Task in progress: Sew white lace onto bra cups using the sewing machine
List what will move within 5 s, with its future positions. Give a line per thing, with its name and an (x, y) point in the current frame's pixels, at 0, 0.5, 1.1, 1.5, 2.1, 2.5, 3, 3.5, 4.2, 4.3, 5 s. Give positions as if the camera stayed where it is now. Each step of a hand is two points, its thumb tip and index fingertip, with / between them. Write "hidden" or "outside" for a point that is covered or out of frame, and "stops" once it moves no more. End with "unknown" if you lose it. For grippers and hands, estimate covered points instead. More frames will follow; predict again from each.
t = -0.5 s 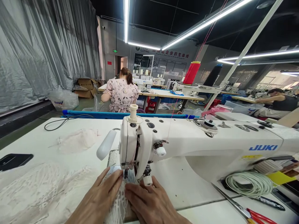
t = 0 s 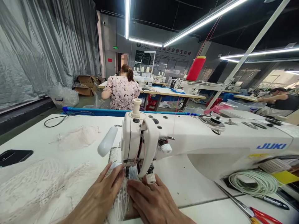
white lace-covered bra cup: (120, 202) (121, 187) (125, 184) (119, 219) outside hidden hidden hidden hidden hidden hidden
white lace cup piece: (72, 193) (72, 193) (72, 193) (87, 210) hidden hidden hidden hidden hidden hidden hidden
left hand: (113, 185)/(126, 174) (122, 190)/(128, 193) (128, 200)/(128, 186) (76, 190)/(93, 183) unknown
right hand: (135, 195)/(128, 189) (137, 196)/(129, 189) (142, 187)/(137, 184) unknown

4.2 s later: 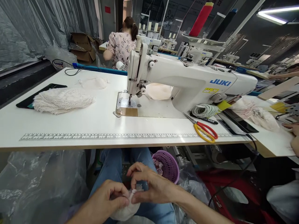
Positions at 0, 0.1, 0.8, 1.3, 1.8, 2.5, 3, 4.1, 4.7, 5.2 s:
white lace-covered bra cup: (127, 207) (127, 212) (131, 210) (128, 216) (128, 207) (127, 212) (129, 213) (126, 215) (124, 211) (123, 213)
left hand: (130, 198)/(126, 206) (130, 197)/(126, 212) (119, 217)/(124, 214) (120, 212)/(121, 220) (117, 213)/(118, 219) (121, 216)/(122, 219) (127, 211)/(121, 217) (125, 212)/(117, 218) (119, 214)/(119, 216) (118, 218)/(121, 216)
right hand: (130, 205)/(133, 194) (129, 210)/(134, 199) (134, 208)/(134, 205) (132, 209)/(135, 204) (136, 206)/(137, 198) (130, 211)/(131, 204) (128, 214)/(130, 202) (127, 215)/(129, 208) (127, 211)/(129, 207) (128, 212)/(129, 206)

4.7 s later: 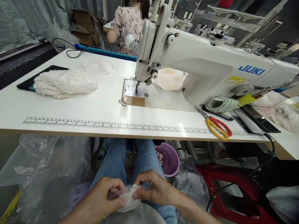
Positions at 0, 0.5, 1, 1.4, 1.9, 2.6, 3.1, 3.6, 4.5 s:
white lace-covered bra cup: (128, 198) (128, 201) (127, 204) (126, 203) (126, 206) (128, 207) (128, 206) (127, 204) (137, 205)
left hand: (123, 201)/(124, 203) (122, 205)/(125, 203) (125, 202)/(122, 206) (124, 199)/(120, 205) (126, 200)/(121, 208) (129, 202)/(124, 205) (129, 203)/(124, 205) (132, 204)/(131, 205) (143, 198)/(131, 206)
right hand: (132, 200)/(133, 195) (133, 202)/(133, 195) (133, 198)/(132, 197) (130, 198)/(131, 196) (130, 200)/(130, 198) (129, 200)/(130, 199) (131, 205)/(131, 199) (132, 200)/(131, 198) (141, 201)/(140, 196)

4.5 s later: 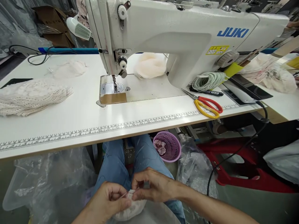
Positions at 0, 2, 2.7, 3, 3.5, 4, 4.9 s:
white lace-covered bra cup: (131, 207) (123, 166) (139, 187) (143, 202) (148, 200) (143, 189) (140, 182)
white lace cup piece: hidden (72, 131) (59, 108) stops
left hand: (135, 198)/(126, 207) (40, 91)/(53, 101) (146, 186)/(137, 178) (151, 202)/(138, 194) (151, 195)/(138, 200) (148, 184)/(136, 193) (141, 176)/(142, 177)
right hand: (133, 203)/(134, 196) (138, 156)/(139, 151) (152, 174)/(140, 167) (141, 190)/(139, 191) (152, 177)/(157, 180) (158, 169)/(153, 168) (147, 179)/(142, 178)

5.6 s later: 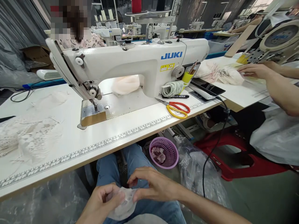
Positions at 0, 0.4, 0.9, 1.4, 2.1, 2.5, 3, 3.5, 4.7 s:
white lace-covered bra cup: (122, 204) (124, 208) (117, 210) (119, 209) (120, 213) (120, 215) (80, 161) (91, 125) (89, 117)
left hand: (125, 188)/(121, 204) (125, 203)/(122, 214) (124, 200)/(123, 213) (120, 198)/(109, 216) (123, 198)/(111, 220) (122, 205)/(112, 219) (84, 148)/(73, 156) (94, 116)/(89, 115) (87, 107)/(89, 108)
right hand: (132, 204)/(130, 187) (127, 202)/(130, 202) (123, 203)/(122, 196) (129, 178)/(131, 186) (124, 201)/(125, 204) (123, 203)/(127, 206) (96, 146)/(98, 151) (104, 112)/(106, 116) (97, 112)/(95, 113)

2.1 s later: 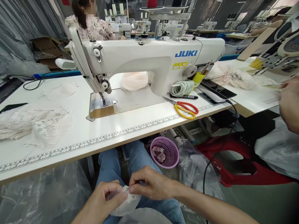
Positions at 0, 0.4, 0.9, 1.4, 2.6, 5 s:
white lace-covered bra cup: (125, 202) (126, 205) (91, 151) (99, 118) (97, 110) (100, 107)
left hand: (129, 189)/(116, 208) (127, 195)/(117, 208) (95, 138)/(84, 145) (102, 110)/(97, 108) (95, 100)/(96, 101) unknown
right hand: (130, 192)/(130, 195) (129, 194)/(132, 197) (105, 138)/(108, 142) (111, 107)/(114, 110) (106, 105)/(104, 107) (111, 102)/(106, 102)

